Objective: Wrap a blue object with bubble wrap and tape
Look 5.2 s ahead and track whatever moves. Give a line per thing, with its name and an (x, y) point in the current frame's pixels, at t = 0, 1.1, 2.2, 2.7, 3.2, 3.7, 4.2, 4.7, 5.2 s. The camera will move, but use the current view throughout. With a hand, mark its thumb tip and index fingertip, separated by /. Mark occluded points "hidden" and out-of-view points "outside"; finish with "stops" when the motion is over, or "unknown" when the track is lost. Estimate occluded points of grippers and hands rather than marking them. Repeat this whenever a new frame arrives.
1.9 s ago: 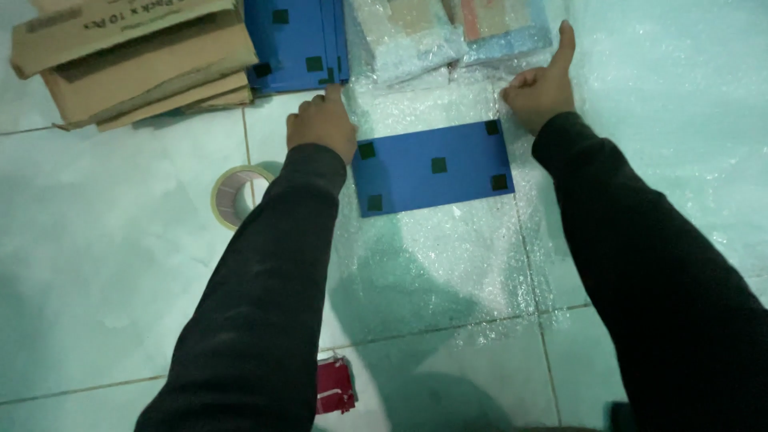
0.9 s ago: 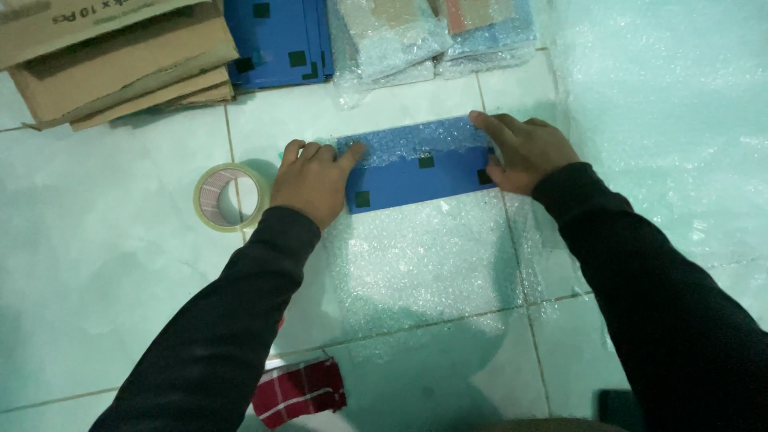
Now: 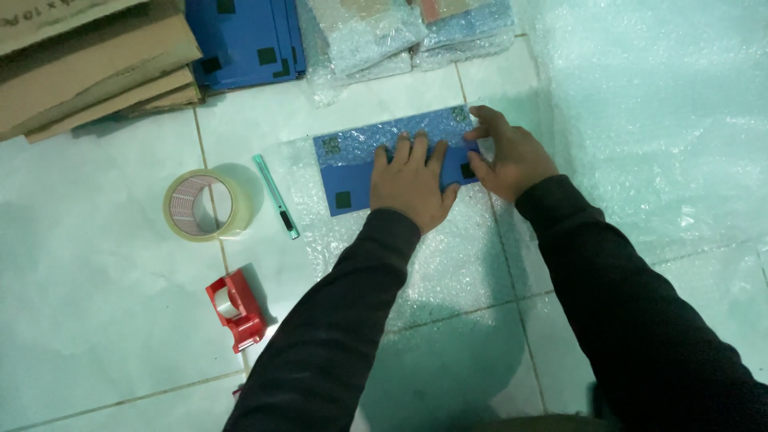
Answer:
red tape dispenser: (236, 310) (236, 310) (236, 310) (236, 310) (254, 317) (297, 361) (292, 320) (286, 315) (279, 317)
left hand: (458, 184)/(441, 145) (454, 186)/(443, 145) (346, 228)/(335, 189) (230, 326)/(225, 303) (212, 342)/(225, 316) (262, 388)/(281, 312) (285, 333)/(276, 295) (266, 319)/(269, 292) (250, 327)/(258, 296)
right hand: (468, 158)/(473, 112) (460, 140)/(478, 120) (437, 158)/(461, 146) (265, 335)/(292, 300) (277, 333)/(294, 310) (331, 395)/(346, 351) (315, 332)/(321, 333) (318, 343)/(320, 350) (316, 345)/(321, 354)

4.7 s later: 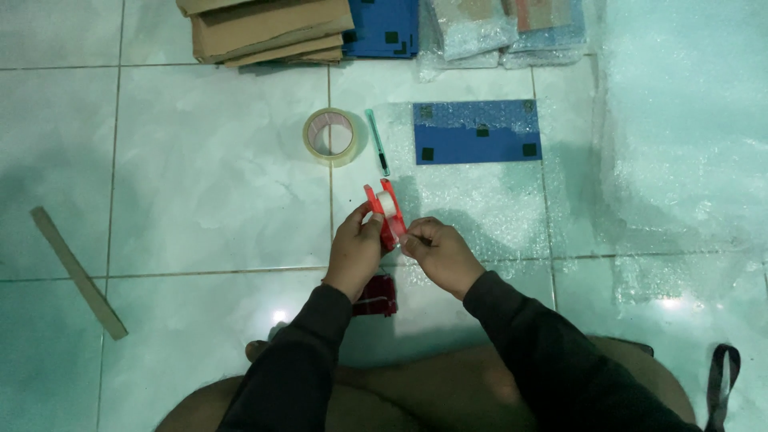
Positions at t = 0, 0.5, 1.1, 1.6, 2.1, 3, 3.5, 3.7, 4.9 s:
red tape dispenser: (386, 214) (385, 210) (383, 207) (384, 206) (381, 210) (328, 232) stops
left hand: (375, 211)/(369, 202) (372, 206)/(367, 198) (371, 201)/(365, 195) (375, 202)/(367, 194) (370, 210)/(367, 205) (399, 157)/(391, 129) (431, 154)/(420, 129) stops
right hand: (402, 240)/(399, 249) (400, 242)/(401, 252) (399, 242)/(400, 251) (402, 235)/(409, 243) (399, 239)/(405, 246) (461, 135)/(456, 134) (434, 131)/(455, 115) (434, 134)/(457, 119) (434, 126)/(460, 125)

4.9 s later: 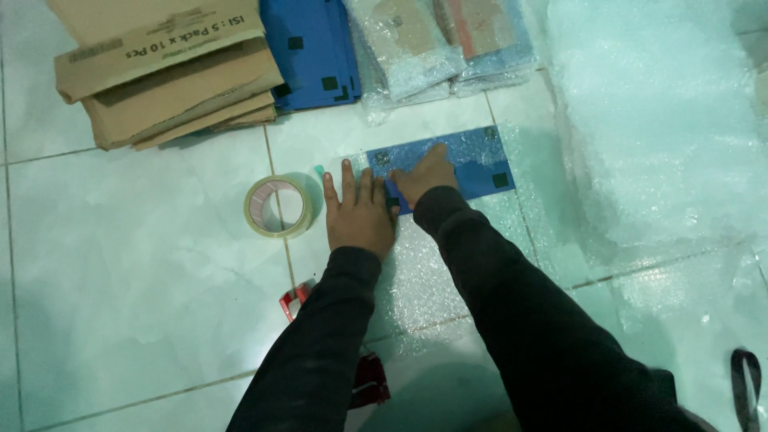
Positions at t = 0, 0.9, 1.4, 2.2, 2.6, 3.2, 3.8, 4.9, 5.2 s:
blue-backed rectangular mirror: (442, 170) (449, 168) (468, 239) (458, 237) (460, 241) (458, 241) (472, 250) (484, 332) (478, 322)
bubble wrap sheet: (454, 233) (452, 227) (472, 283) (463, 266) (464, 263) (462, 266) (476, 270) (486, 336) (481, 328)
left hand: (399, 205)/(379, 179) (462, 354)/(452, 309) (461, 403)/(452, 346) (464, 390)/(452, 336) (461, 384)/(447, 343) (465, 381)/(445, 352) (460, 374)/(438, 336) (427, 330)/(428, 312) (440, 335)/(445, 334)
right hand: (395, 171)/(423, 164) (436, 203)/(428, 131) (473, 230)/(450, 224) (468, 271)/(450, 258) (473, 272)/(448, 260) (467, 261)/(449, 200) (474, 267)/(466, 222) (493, 324)/(477, 278) (517, 303)/(510, 290)

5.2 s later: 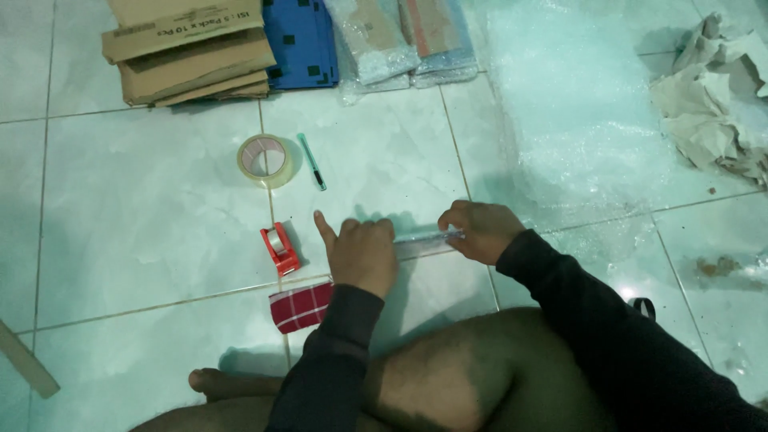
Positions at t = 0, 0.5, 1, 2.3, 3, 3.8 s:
blue-backed rectangular mirror: (414, 245) (429, 220) stops
bubble wrap sheet: (414, 245) (429, 221) stops
red tape dispenser: (280, 248) (280, 248) (278, 244) (343, 223) (324, 219) (320, 219)
left hand: (380, 247)/(385, 248) (380, 253)/(386, 249) (302, 268)/(296, 257) (330, 227)/(316, 195) (304, 217)/(292, 195) (303, 215)/(288, 199)
right hand: (452, 242)/(448, 232) (439, 237)/(437, 233) (349, 273)/(350, 257) (347, 233)/(346, 240) (342, 245)/(345, 259) (336, 246)/(346, 249)

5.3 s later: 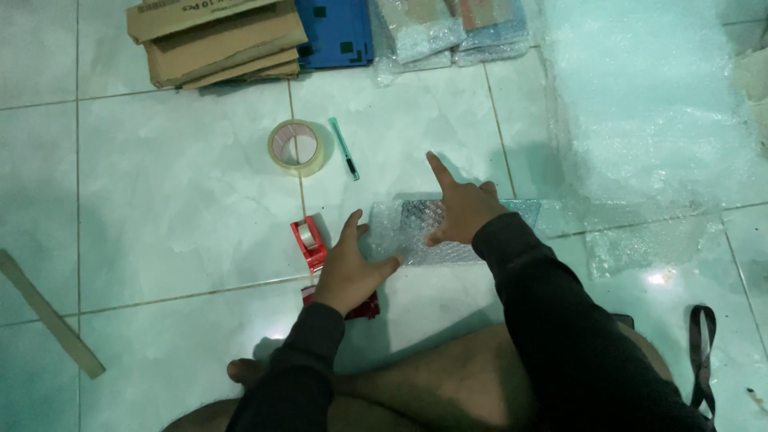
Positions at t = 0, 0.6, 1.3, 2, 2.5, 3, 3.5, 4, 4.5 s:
blue-backed rectangular mirror: (468, 232) (450, 234) (445, 222) (441, 227) (444, 228) (448, 235) (448, 226) stops
bubble wrap sheet: (466, 232) (446, 236) (439, 224) (435, 228) (437, 229) (446, 235) (443, 226) stops
red tape dispenser: (310, 244) (310, 244) (310, 244) (310, 244) (310, 244) (310, 244) (310, 244) (314, 244) (342, 218)
left hand: (401, 264)/(357, 213) (388, 242)/(396, 234) (383, 234)/(391, 225) (392, 242)/(400, 235) (395, 242)/(402, 234) (394, 245)/(398, 236) (353, 235)/(339, 211) (326, 246)/(295, 225) (356, 215)/(314, 191)
right hand: (428, 246)/(431, 158) (416, 249)/(424, 148) (410, 225)/(415, 201) (399, 231)/(419, 212) (397, 219)/(437, 179) (422, 208)/(415, 193) (422, 204)/(414, 200) (363, 273)/(359, 250) (355, 256)/(365, 221)

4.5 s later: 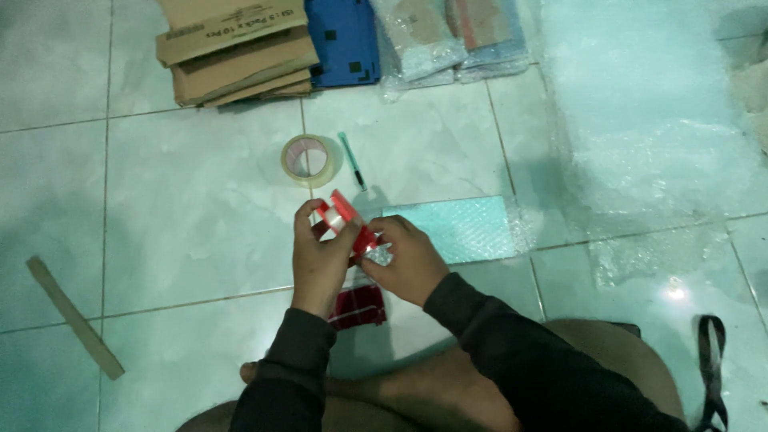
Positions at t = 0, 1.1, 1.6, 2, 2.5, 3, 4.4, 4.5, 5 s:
blue-backed rectangular mirror: (449, 232) (449, 232) (449, 232) (449, 232) (449, 232) (449, 232) (441, 211) (425, 215) (364, 212)
bubble wrap sheet: (448, 232) (448, 232) (448, 232) (448, 232) (448, 232) (448, 232) (431, 208) (413, 210) (350, 210)
red tape dispenser: (346, 223) (354, 215) (344, 213) (337, 211) (338, 212) (343, 215) (310, 263) stops
left hand: (359, 222)/(320, 201) (357, 221)/(342, 189) (342, 215)/(324, 184) (332, 212)/(309, 186) (331, 213)/(308, 188) (334, 216)/(312, 192) (379, 269)/(339, 254) (435, 270)/(373, 246) (390, 258)/(390, 256)
right hand: (359, 262)/(369, 229) (385, 213)/(380, 232) (373, 232)/(374, 243) (376, 234)/(378, 251) (374, 240)/(375, 252) (375, 237)/(378, 244) (441, 220)/(469, 150) (429, 230)/(460, 148) (473, 182)/(470, 179)

